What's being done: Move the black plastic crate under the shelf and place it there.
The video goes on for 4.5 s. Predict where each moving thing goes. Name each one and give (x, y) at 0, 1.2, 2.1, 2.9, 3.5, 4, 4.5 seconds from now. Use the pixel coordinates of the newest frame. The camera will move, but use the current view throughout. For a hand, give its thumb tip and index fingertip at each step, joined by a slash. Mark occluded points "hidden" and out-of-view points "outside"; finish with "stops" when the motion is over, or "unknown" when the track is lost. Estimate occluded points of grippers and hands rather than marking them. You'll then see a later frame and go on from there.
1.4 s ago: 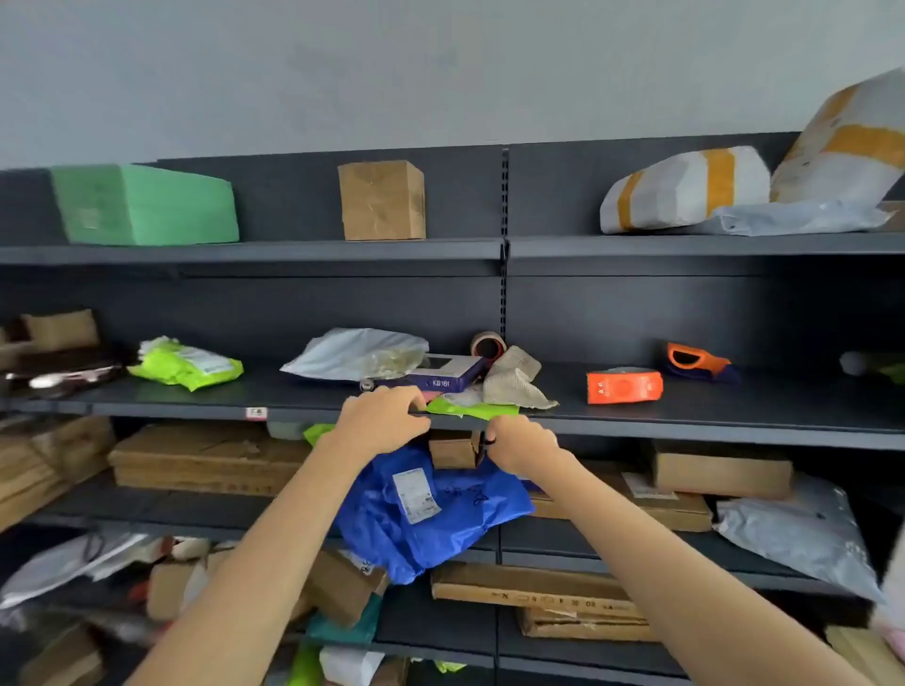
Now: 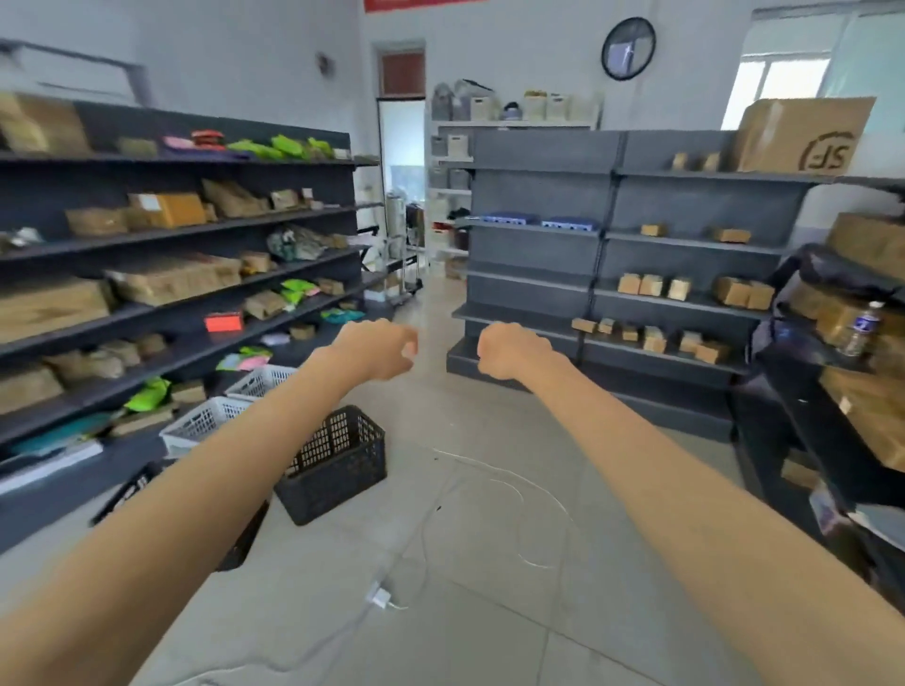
black plastic crate: (181, 518) (181, 518) (181, 518) (181, 518) (184, 516) (181, 490) (189, 409)
left hand: (412, 359)/(416, 349) (167, 304)/(172, 304) (124, 333)/(132, 332) (109, 451)/(119, 453) (120, 498)/(128, 479) (106, 477)/(118, 454) (123, 374)/(136, 361)
right hand: (490, 361)/(486, 361) (234, 298)/(233, 300) (171, 338)/(174, 337) (203, 468)/(210, 465) (236, 492)/(247, 475) (236, 466)/(249, 448) (246, 380)/(254, 372)

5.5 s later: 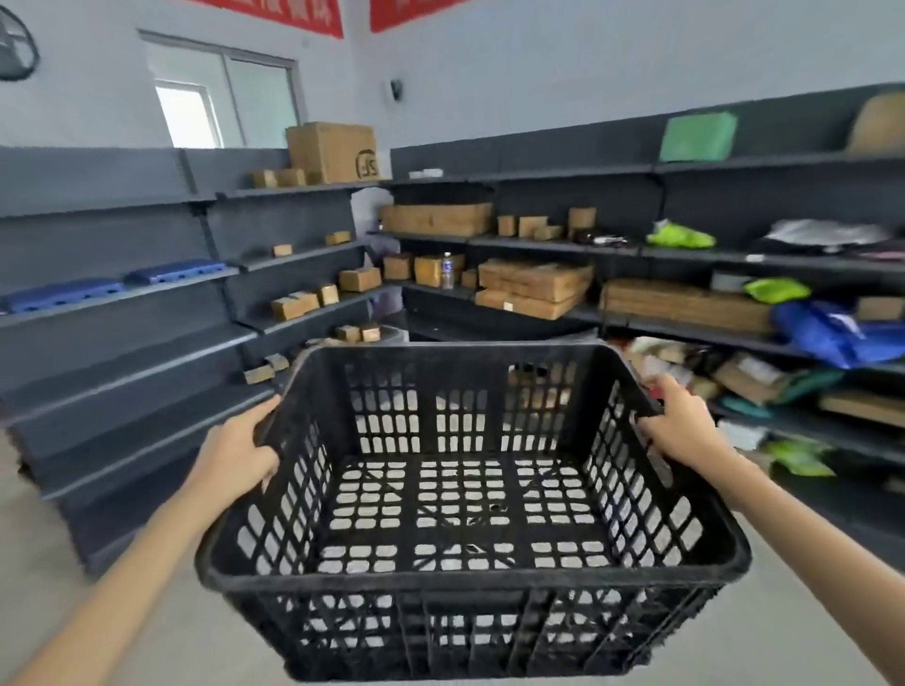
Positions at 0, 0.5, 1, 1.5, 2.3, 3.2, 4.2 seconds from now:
black plastic crate: (470, 506) (694, 424) (831, 415) outside outside outside (887, 578)
left hand: (269, 468)/(287, 399) (547, 354)/(555, 316) (688, 332)/(696, 302) (804, 360)/(811, 333) (855, 395)/(860, 372) (837, 477)/(827, 468) (808, 524)/(800, 514)
right hand: (645, 425)/(643, 392) outside outside outside outside outside outside

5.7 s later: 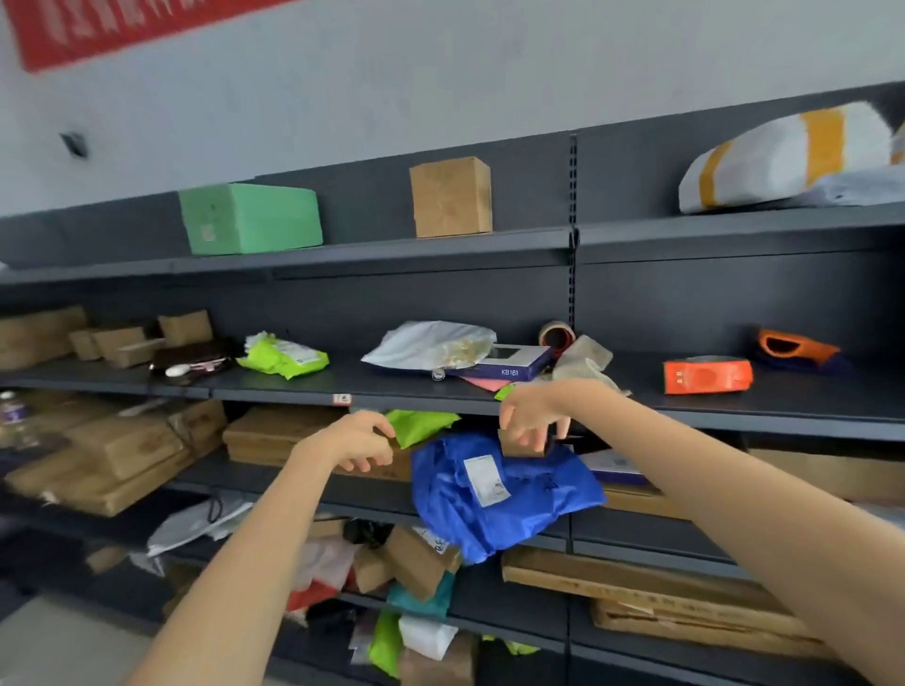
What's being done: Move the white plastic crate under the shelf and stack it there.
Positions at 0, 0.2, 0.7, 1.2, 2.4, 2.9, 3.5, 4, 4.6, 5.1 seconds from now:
left hand: (386, 461)/(396, 441) (325, 472)/(337, 446) outside unknown
right hand: (515, 431)/(507, 431) (449, 436)/(446, 438) outside unknown

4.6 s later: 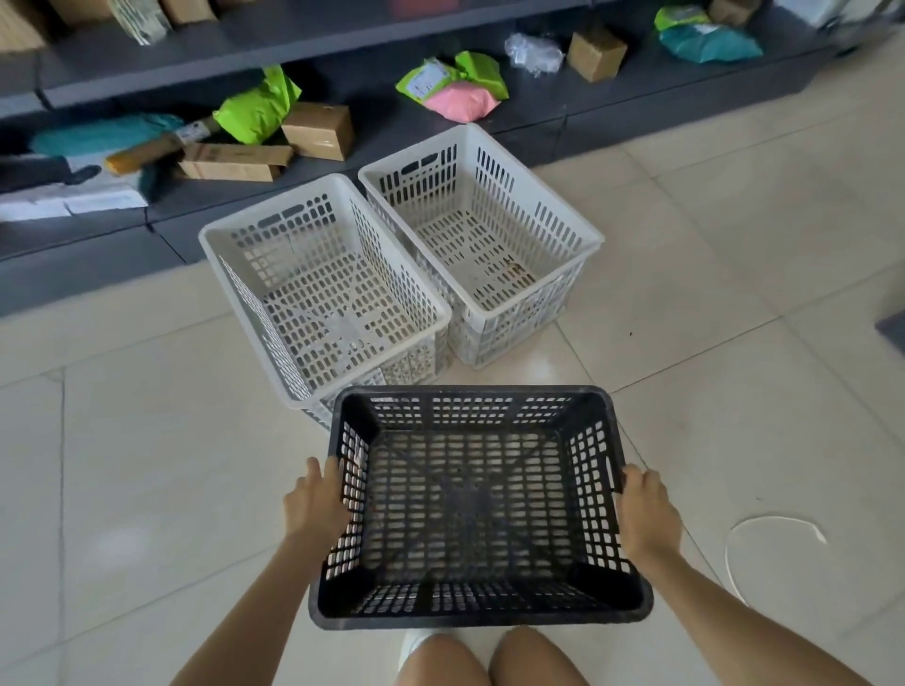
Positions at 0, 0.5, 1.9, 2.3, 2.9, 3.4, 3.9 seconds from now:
black plastic crate: (477, 506) (477, 505) (781, 388) hidden hidden hidden hidden
left hand: (332, 503)/(332, 470) (330, 499)/(325, 436) unknown

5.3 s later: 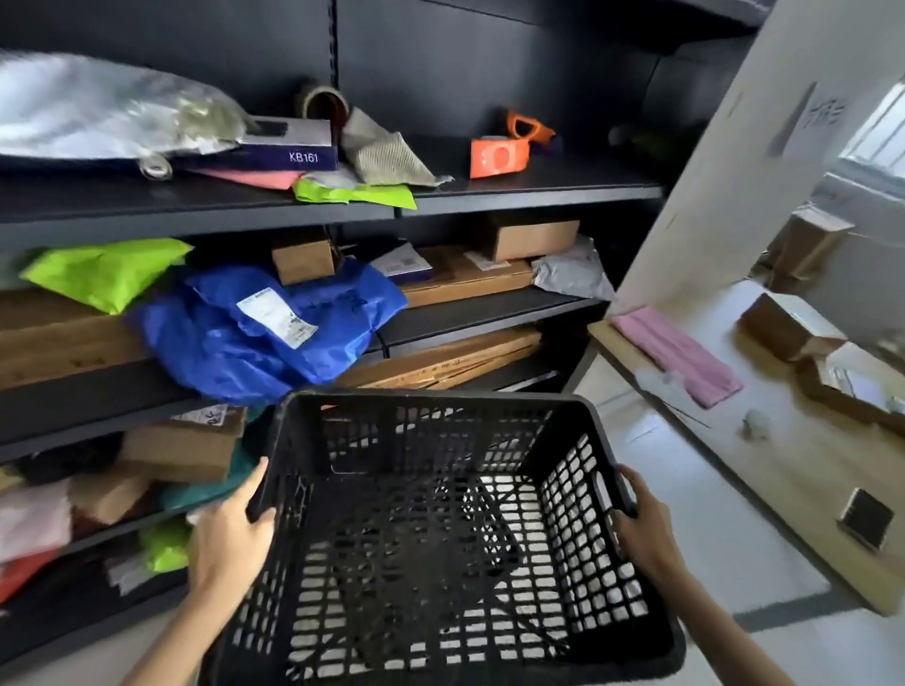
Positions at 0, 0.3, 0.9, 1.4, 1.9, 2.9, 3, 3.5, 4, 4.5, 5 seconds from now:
black plastic crate: (441, 552) (484, 454) (461, 457) (449, 470) (447, 482) (449, 484) (451, 480) (465, 465) (465, 465) hidden hidden
left hand: (271, 523)/(259, 468) (328, 505)/(310, 461) (324, 524)/(312, 519) (344, 538)/(325, 534) (342, 546)/(325, 540) (347, 551)/(333, 542) (351, 542)/(331, 533) (385, 483)/(373, 465) (339, 554)/(334, 524) unknown
right hand: (625, 524)/(607, 472) (607, 460)/(589, 420) (549, 459)/(536, 448) (519, 459)/(514, 446) (522, 471)/(513, 459) (522, 465)/(516, 462) (516, 456)/(512, 454) (485, 425)/(472, 427) (372, 433)/(345, 439) unknown

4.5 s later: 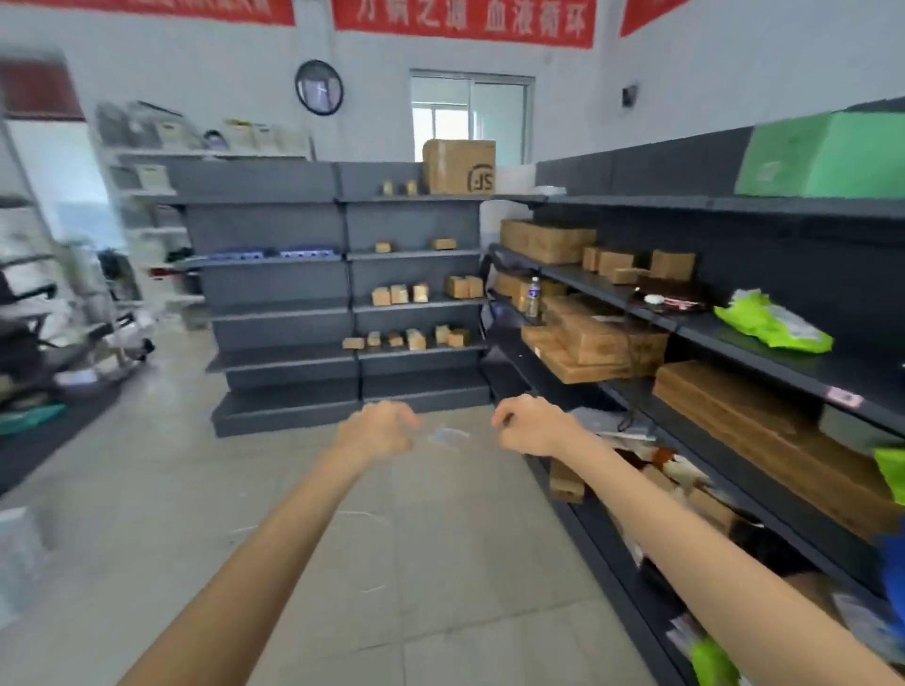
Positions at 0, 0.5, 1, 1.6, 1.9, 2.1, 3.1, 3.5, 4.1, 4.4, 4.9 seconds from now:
left hand: (409, 437)/(422, 421) (92, 413)/(109, 392) outside outside outside outside outside outside outside outside outside
right hand: (495, 435)/(488, 429) (199, 378)/(195, 374) (84, 401)/(83, 407) outside outside outside outside outside outside outside outside

